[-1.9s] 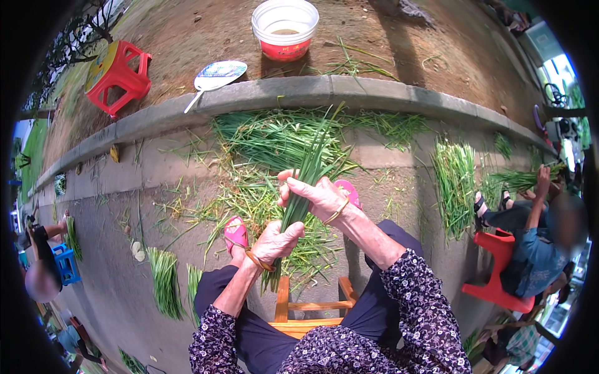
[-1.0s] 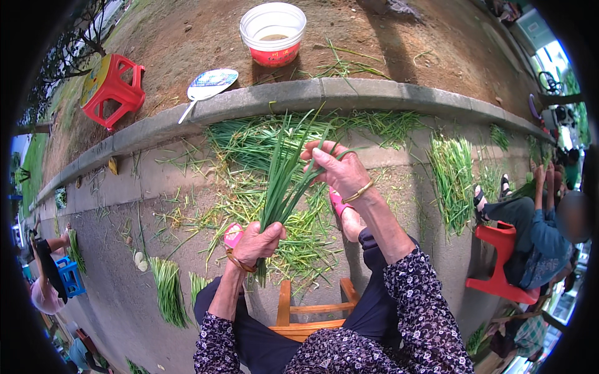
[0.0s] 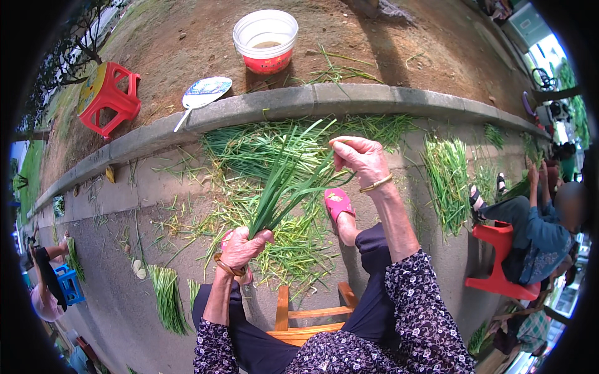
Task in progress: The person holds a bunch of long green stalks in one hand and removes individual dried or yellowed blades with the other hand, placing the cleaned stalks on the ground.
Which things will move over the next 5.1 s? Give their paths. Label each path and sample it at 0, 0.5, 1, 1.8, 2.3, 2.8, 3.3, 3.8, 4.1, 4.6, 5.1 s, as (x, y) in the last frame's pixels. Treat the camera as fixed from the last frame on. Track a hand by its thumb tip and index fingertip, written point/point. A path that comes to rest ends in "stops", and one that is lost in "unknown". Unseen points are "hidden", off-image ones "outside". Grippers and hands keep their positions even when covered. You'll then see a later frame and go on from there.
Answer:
bunch of long green stalks: (271, 198) (272, 199) (274, 201) (280, 205) (280, 207) (267, 207) (267, 208) (267, 208) (264, 215) stops
right hand: (336, 146)/(332, 143) (341, 152)/(338, 147) (358, 131)/(353, 139) (345, 139)/(338, 134) (348, 134)/(344, 132) (331, 148)/(326, 131) (335, 141)/(327, 138) (339, 133)/(335, 132) (328, 144)/(326, 139) (343, 150)/(339, 147) (385, 114)/(381, 112)

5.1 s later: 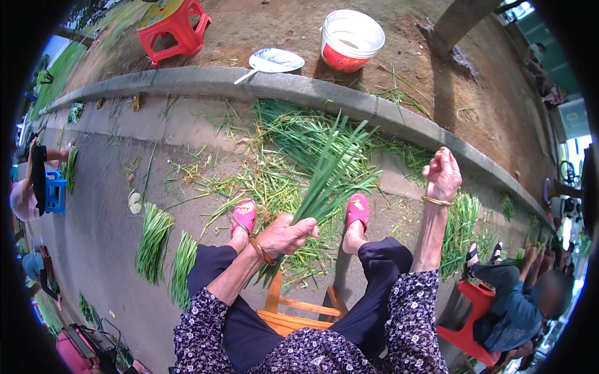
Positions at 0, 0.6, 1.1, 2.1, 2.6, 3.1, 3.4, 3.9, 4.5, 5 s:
bunch of long green stalks: (314, 196) (274, 179) (258, 172) (272, 177) (271, 174) (271, 175) (265, 172) (268, 174) (273, 174) (268, 173)
left hand: (312, 219)/(315, 235) (275, 197)/(291, 216) (256, 195)/(274, 214) (266, 206)/(277, 226) (271, 197)/(280, 216) (272, 197)/(281, 216) (268, 191)/(277, 210) (271, 196)/(278, 214) (273, 197)/(280, 217) (269, 193)/(277, 214)
right hand: (445, 150)/(441, 147) (352, 149)/(347, 148) (338, 149)/(332, 150) (367, 137)/(362, 128) (351, 145)/(345, 140) (328, 168)/(321, 152) (336, 163)/(330, 158) (326, 171)/(318, 160) (326, 172)/(320, 151) (338, 162)/(323, 162)

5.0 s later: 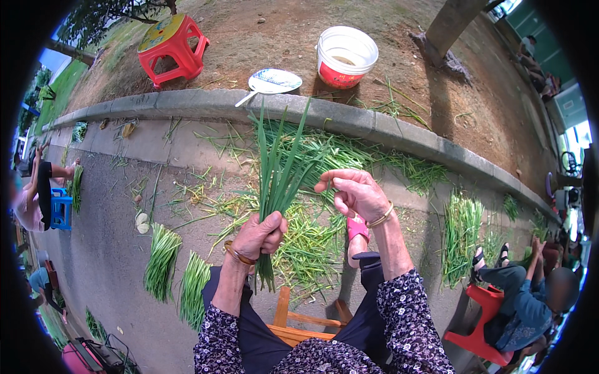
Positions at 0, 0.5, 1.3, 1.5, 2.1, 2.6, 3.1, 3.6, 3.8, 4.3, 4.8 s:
bunch of long green stalks: (273, 193) (270, 190) (288, 190) (289, 190) (306, 203) (304, 200) (300, 207) (303, 207) (305, 207) (302, 208) (261, 190)
left hand: (275, 211)/(283, 231) (276, 207)/(281, 224) (292, 210)/(292, 225) (295, 212)/(294, 224) (280, 213)/(288, 194) (275, 212)/(283, 188) (273, 214)/(283, 189) (273, 215)/(284, 192) (274, 214)/(285, 192) (272, 214)/(283, 191) (272, 196)/(284, 204)
right hand: (338, 180)/(325, 180) (343, 181)/(340, 178) (372, 160)/(370, 157) (387, 151)/(382, 150) (362, 168)/(360, 163) (363, 164)/(359, 163) (359, 163)/(355, 154) (371, 158)/(363, 147) (377, 156)/(369, 147) (371, 161)/(367, 156) (398, 153)/(396, 154)

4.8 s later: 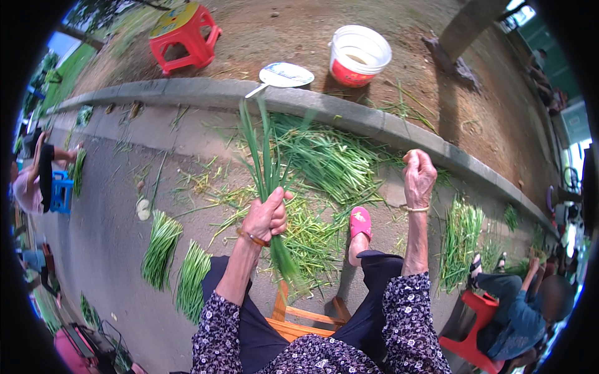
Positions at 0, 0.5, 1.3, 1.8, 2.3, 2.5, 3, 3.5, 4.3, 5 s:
bunch of long green stalks: (269, 182) (265, 187) (252, 217) (260, 210) (280, 197) (276, 195) (276, 197) (275, 193) stops
left hand: (280, 189)/(291, 198) (268, 178)/(282, 187) (221, 180)/(234, 184) (222, 176)/(245, 174) (276, 190)/(295, 188) (279, 192)/(295, 184) (285, 194)/(292, 185) (287, 194)/(293, 189) (293, 194)/(292, 191) (295, 195)/(294, 193)
right hand: (406, 154)/(404, 156) (349, 177)/(347, 172) (294, 239)/(290, 240) (290, 245)/(286, 253) (296, 234)/(288, 241) (295, 236)/(287, 243) (298, 232)/(289, 239) (304, 223)/(304, 223) (303, 228)/(305, 224) (311, 215)/(310, 214)

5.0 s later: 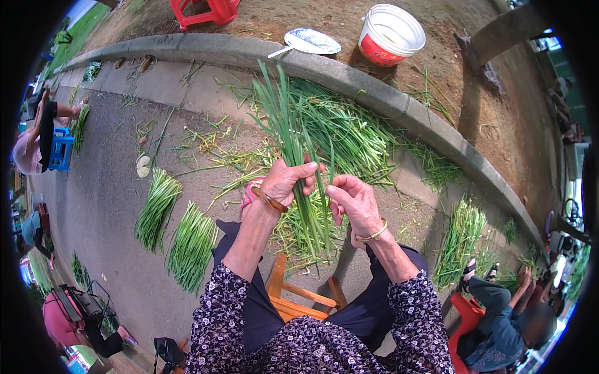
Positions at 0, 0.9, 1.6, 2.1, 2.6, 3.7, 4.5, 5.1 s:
bunch of long green stalks: (294, 155) (298, 156) (306, 155) (309, 155) (301, 155) (298, 154) (291, 152) (291, 152)
left hand: (316, 164)/(315, 162) (320, 166)/(320, 165) (325, 171)/(325, 169) (327, 174)/(323, 174) (320, 164)/(321, 172) (314, 156)/(316, 162) (313, 155)/(313, 159) (315, 155)/(313, 157)
right hand: (331, 189)/(330, 187) (329, 187)/(327, 185) (325, 189)/(326, 184) (328, 184)/(331, 181) (343, 174)/(339, 170) (324, 204)/(318, 201) (325, 195)/(324, 190) (326, 193)/(325, 188)

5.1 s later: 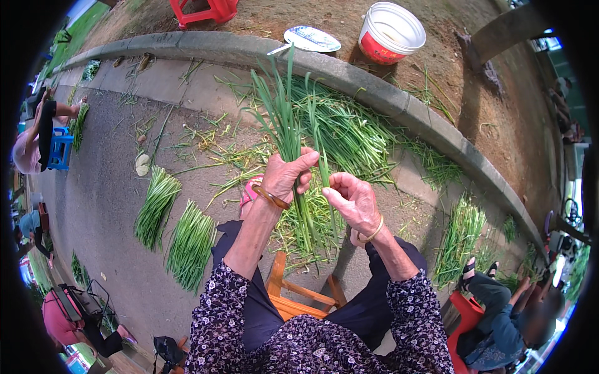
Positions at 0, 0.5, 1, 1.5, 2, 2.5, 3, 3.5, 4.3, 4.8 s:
left hand: (314, 152)/(312, 154) (313, 151)/(309, 153) (308, 149)/(311, 157) (307, 147)/(307, 149) (305, 146)/(303, 149) (304, 144)/(310, 153) stops
right hand: (325, 191)/(324, 186) (325, 192)/(324, 187) (324, 190)/(323, 184) (325, 190)/(326, 185) (325, 191)/(324, 185) (322, 193)/(320, 187) (322, 192)/(320, 186) (322, 192)/(319, 187) (322, 188)/(318, 186) (332, 175)/(327, 174)

